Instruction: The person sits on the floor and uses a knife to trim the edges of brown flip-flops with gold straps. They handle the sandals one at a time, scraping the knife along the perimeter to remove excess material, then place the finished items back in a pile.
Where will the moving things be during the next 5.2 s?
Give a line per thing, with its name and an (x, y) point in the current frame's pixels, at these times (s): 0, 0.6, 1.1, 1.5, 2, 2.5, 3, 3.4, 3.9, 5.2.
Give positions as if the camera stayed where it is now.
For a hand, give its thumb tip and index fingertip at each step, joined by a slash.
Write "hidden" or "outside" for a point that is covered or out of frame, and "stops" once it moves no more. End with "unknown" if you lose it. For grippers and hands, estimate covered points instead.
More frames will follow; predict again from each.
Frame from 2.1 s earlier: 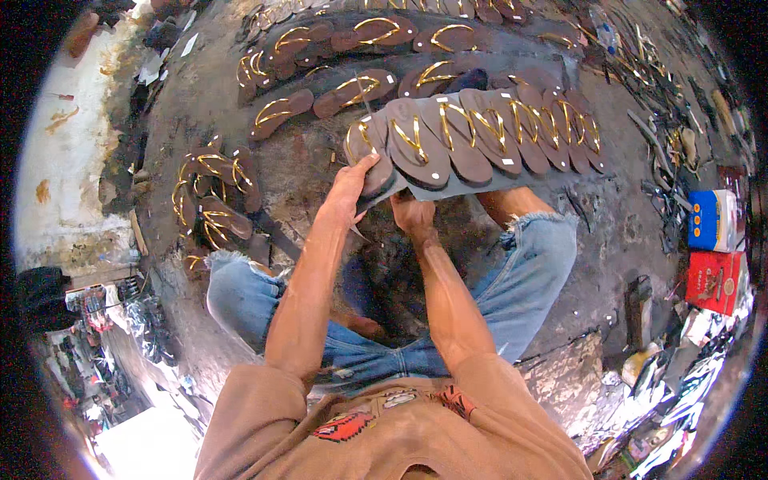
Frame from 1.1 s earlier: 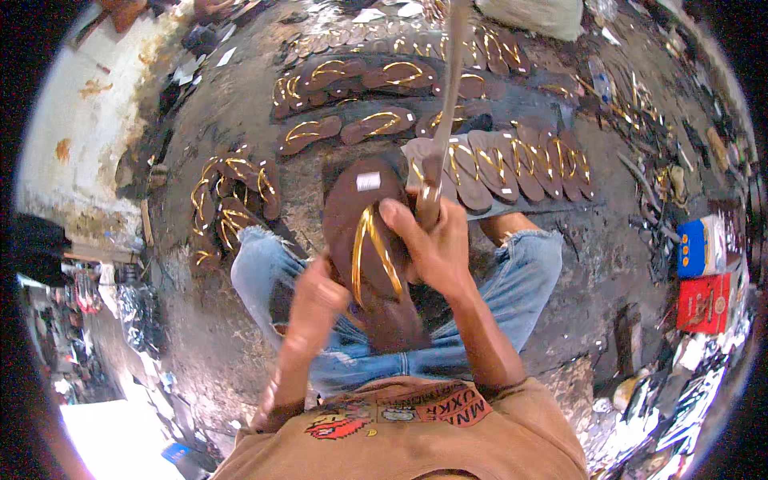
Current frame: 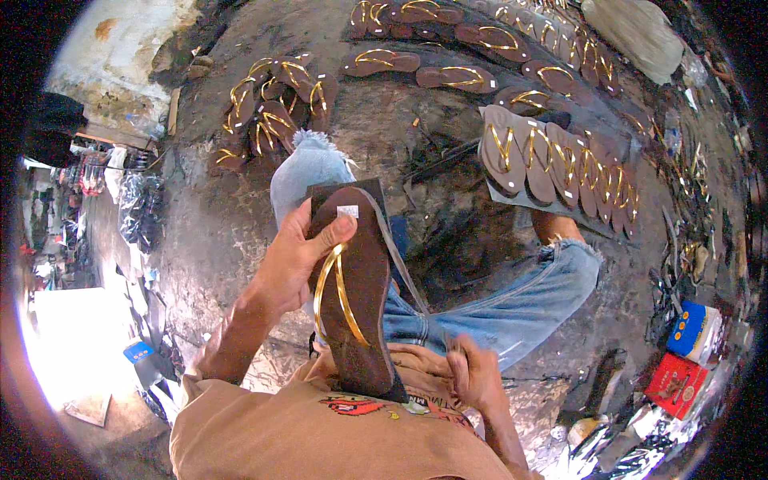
long knife with wooden handle: (408, 282) (430, 281) (449, 279) (465, 278) (430, 165) (424, 282) (359, 157) (510, 106) (407, 286) (550, 108)
brown flip-flop with gold straps: (354, 288) (360, 289) (377, 146) (376, 175) (372, 210) (356, 211) (354, 219) (401, 238) (362, 288) (409, 130)
left hand: (350, 214)/(352, 200) (397, 229)/(390, 209) (413, 165)/(420, 153) (429, 218)/(428, 195) (416, 273)/(419, 239) (380, 263)/(377, 236) (383, 283)/(381, 248) (395, 252)/(387, 216) (357, 190)/(378, 195) (471, 151)/(477, 136)
right hand: (445, 352)/(454, 346) (416, 173)/(417, 192) (502, 303)/(492, 291) (477, 325)/(488, 322) (460, 253)/(469, 243) (448, 342)/(454, 333) (418, 215)/(420, 223) (439, 179)/(436, 179) (443, 355)/(450, 348) (521, 204)/(510, 203)

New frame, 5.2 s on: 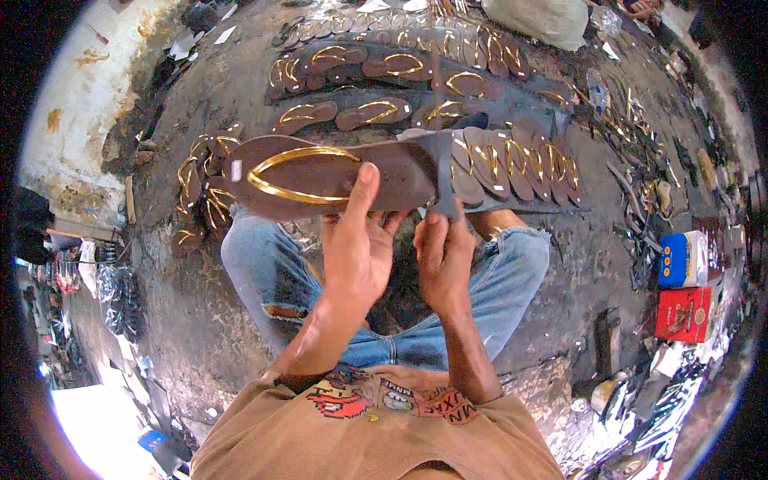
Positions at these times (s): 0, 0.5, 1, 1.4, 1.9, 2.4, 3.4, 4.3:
long knife with wooden handle: (438, 120) (405, 247) (351, 274) (592, 234) (471, 239) (401, 226) hidden (428, 98)
brown flip-flop with gold straps: (330, 178) (336, 248) (328, 266) (195, 167) (203, 178) stops
brown flip-flop with gold straps: (464, 172) (464, 172) (464, 172) (464, 172) (402, 144) (392, 147) (407, 155) (365, 192)
brown flip-flop with gold straps: (490, 164) (490, 164) (490, 164) (490, 164) (439, 153) (429, 153) (438, 161) (375, 166)
brown flip-flop with gold straps: (517, 163) (517, 163) (517, 163) (517, 163) (476, 155) (460, 151) (461, 163) (429, 182)
gray sheet with row of flip-flops: (516, 168) (516, 168) (516, 168) (516, 168) (484, 161) (469, 158) (474, 167) (462, 178)
left hand: (365, 185)/(373, 169) (355, 247)/(356, 227) (362, 301)/(354, 268) (304, 183)/(317, 176) (405, 165)/(386, 158) (385, 171)/(374, 169) (383, 178)/(369, 178) (366, 277)/(334, 240)
right hand: (434, 215)/(427, 217) (440, 322)/(450, 315) (423, 311)/(426, 305) (566, 271)/(540, 270) (456, 258)/(451, 255) (398, 242)/(404, 250) (375, 198)/(381, 183) (387, 136)/(383, 139)

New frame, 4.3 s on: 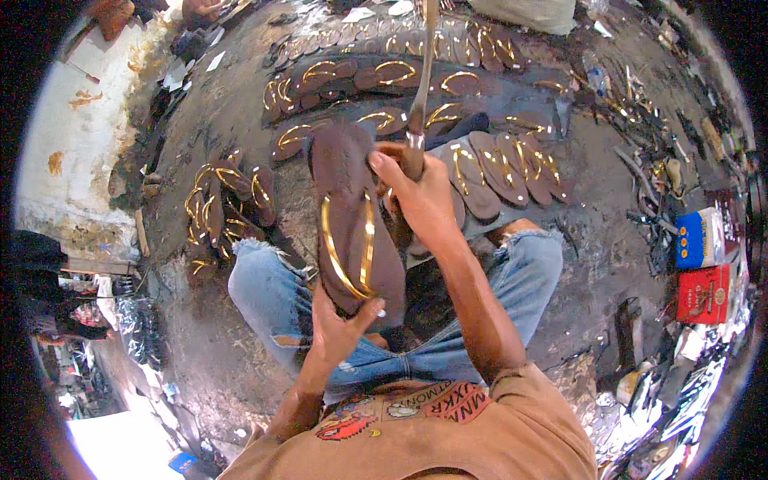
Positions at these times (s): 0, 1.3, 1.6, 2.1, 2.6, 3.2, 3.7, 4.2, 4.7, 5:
long knife with wooden handle: (420, 108) (361, 260) (384, 280) (418, 309) (372, 278) (342, 149) (432, 218) (370, 307) (284, 256) (412, 146)
brown flip-flop with gold straps: (354, 228) (310, 317) (287, 288) (298, 246) (317, 269) (321, 281) (291, 354) (303, 342) (312, 329) (275, 261)
left hand: (376, 298)/(341, 262) (333, 276)/(334, 268) (290, 251)/(294, 231) (324, 238)/(329, 218) (365, 307)/(360, 280) (361, 350)/(353, 315) (281, 267)/(292, 250) (306, 290)/(310, 273) (324, 285)/(328, 269) (316, 270)/(328, 241)
right hand: (381, 155)/(378, 156) (378, 264)/(392, 272) (372, 207)/(383, 225) (448, 358)/(447, 351) (426, 322)/(436, 318) (359, 208)/(362, 223) (431, 296)/(430, 291) (413, 345)/(422, 340) (347, 255)/(352, 244) (421, 254)/(416, 226)

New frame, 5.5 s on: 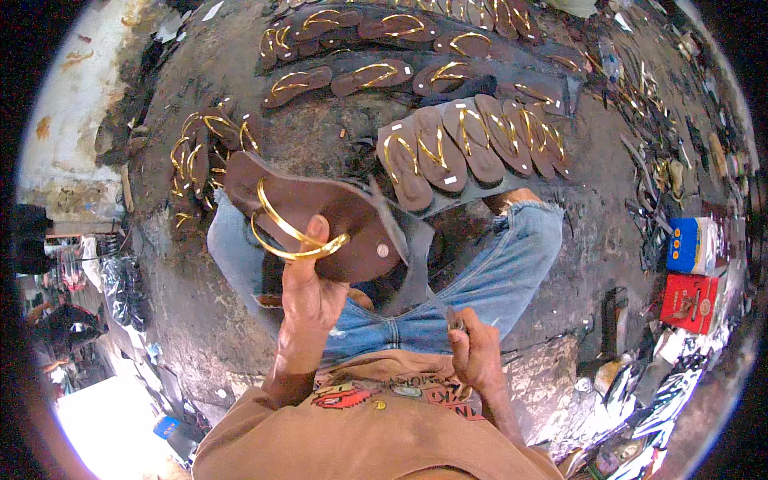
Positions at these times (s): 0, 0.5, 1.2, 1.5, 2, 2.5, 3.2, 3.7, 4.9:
long knife with wooden handle: (410, 258) (365, 240) (583, 209) (474, 211) (423, 199) (409, 165) (418, 123) (430, 70) (337, 226)
brown flip-flop with gold straps: (318, 222) (317, 243) (190, 149) (239, 152) stops
brown flip-flop with gold straps: (404, 168) (404, 168) (404, 168) (403, 158) (391, 125) (392, 137) (390, 139) (363, 183) (289, 299)
brown flip-flop with gold straps: (440, 151) (440, 151) (440, 151) (440, 144) (432, 124) (431, 132) (429, 137) (448, 145) (448, 145)
gray sheet with row of flip-flops: (476, 150) (476, 150) (476, 150) (481, 142) (476, 132) (472, 138) (466, 139) (492, 143) (492, 143)
left hand: (314, 224)/(323, 206) (336, 267)/(327, 242) (276, 152)/(289, 146) (420, 165)/(404, 167) (389, 130)/(382, 144) (392, 143)/(388, 153) (397, 143)/(395, 158) (351, 219)/(337, 191) (302, 242)/(301, 228)
right hand: (442, 327)/(452, 324) (411, 270)/(416, 268) (561, 225)/(534, 227) (461, 225)/(460, 220) (426, 235)/(424, 246) (407, 187)/(418, 199) (401, 172)/(412, 165) (377, 136)/(380, 141) (355, 234)/(369, 238)

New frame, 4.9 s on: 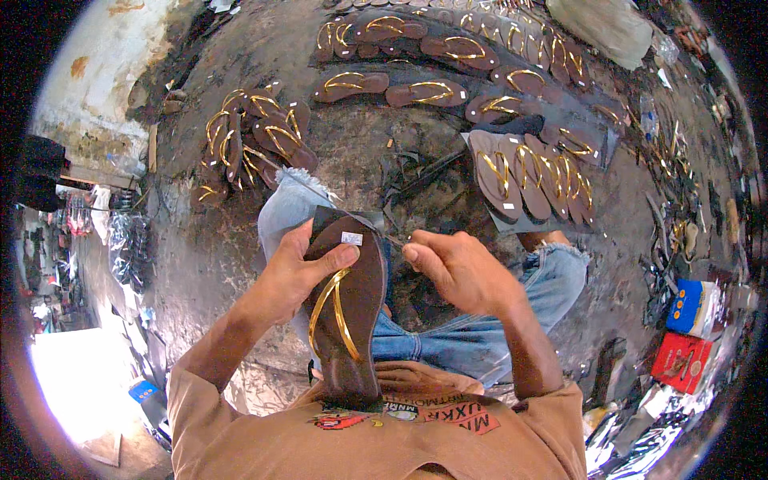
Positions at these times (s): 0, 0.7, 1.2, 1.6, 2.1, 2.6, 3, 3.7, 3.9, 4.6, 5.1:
long knife with wooden handle: (390, 236) (360, 210) (418, 252) (455, 278) (413, 221) (406, 292) (350, 209) (403, 230) (395, 305) (341, 219) (482, 128)
brown flip-flop with gold straps: (348, 306) (374, 319) (304, 61) (410, 195) (388, 240) (351, 247) (355, 246) (345, 320) (351, 325) (352, 295) (375, 192)
left hand: (357, 247)/(352, 232) (381, 264)/(372, 240) (258, 168)/(269, 142) (399, 195)/(405, 184) (411, 287)/(408, 259) (368, 289)/(366, 265) (374, 298)/(368, 273) (321, 202)/(347, 206) (325, 219)/(350, 220) (362, 245)/(364, 228) (437, 234)/(429, 201)
right hand: (410, 249)/(417, 253) (428, 261)/(437, 265) (462, 207)/(444, 225) (463, 346)/(466, 339) (456, 288)/(464, 285) (436, 329)/(439, 327) (402, 263)/(411, 267) (435, 304)/(437, 285) (442, 369)/(446, 362) (413, 243)/(420, 219) (485, 220)/(500, 170)

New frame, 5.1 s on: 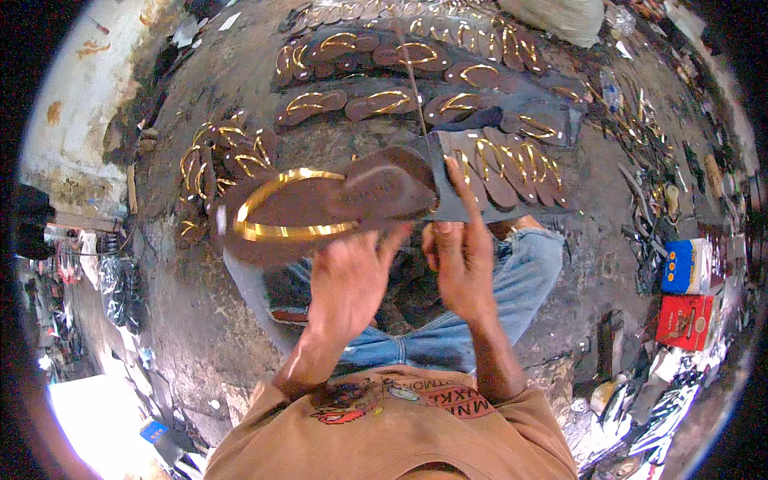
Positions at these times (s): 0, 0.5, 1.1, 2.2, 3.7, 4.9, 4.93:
long knife with wooden handle: (424, 132) (424, 247) (562, 198) (446, 225) (400, 131) (384, 272) (383, 288)
brown flip-flop with gold straps: (324, 206) (342, 220) (253, 177) hidden hidden hidden hidden
brown flip-flop with gold straps: (466, 174) (466, 174) (466, 174) (412, 149) (415, 151) (326, 320) (325, 323)
gray sheet with row of flip-flops: (504, 174) (504, 174) (504, 174) (481, 165) (487, 161) (486, 173) (486, 173)
left hand: (395, 238)/(386, 209) (363, 228)/(363, 210) (305, 197)/(312, 178) (417, 161)/(411, 174) (415, 171)/(408, 182) (307, 231)/(321, 225) (305, 235)/(319, 229)
right hand: (438, 218)/(448, 168) (452, 322)/(459, 314) (546, 245)/(518, 250) (440, 257)/(439, 266) (393, 170)/(403, 173) (425, 333)/(428, 327) (423, 342)/(427, 335)

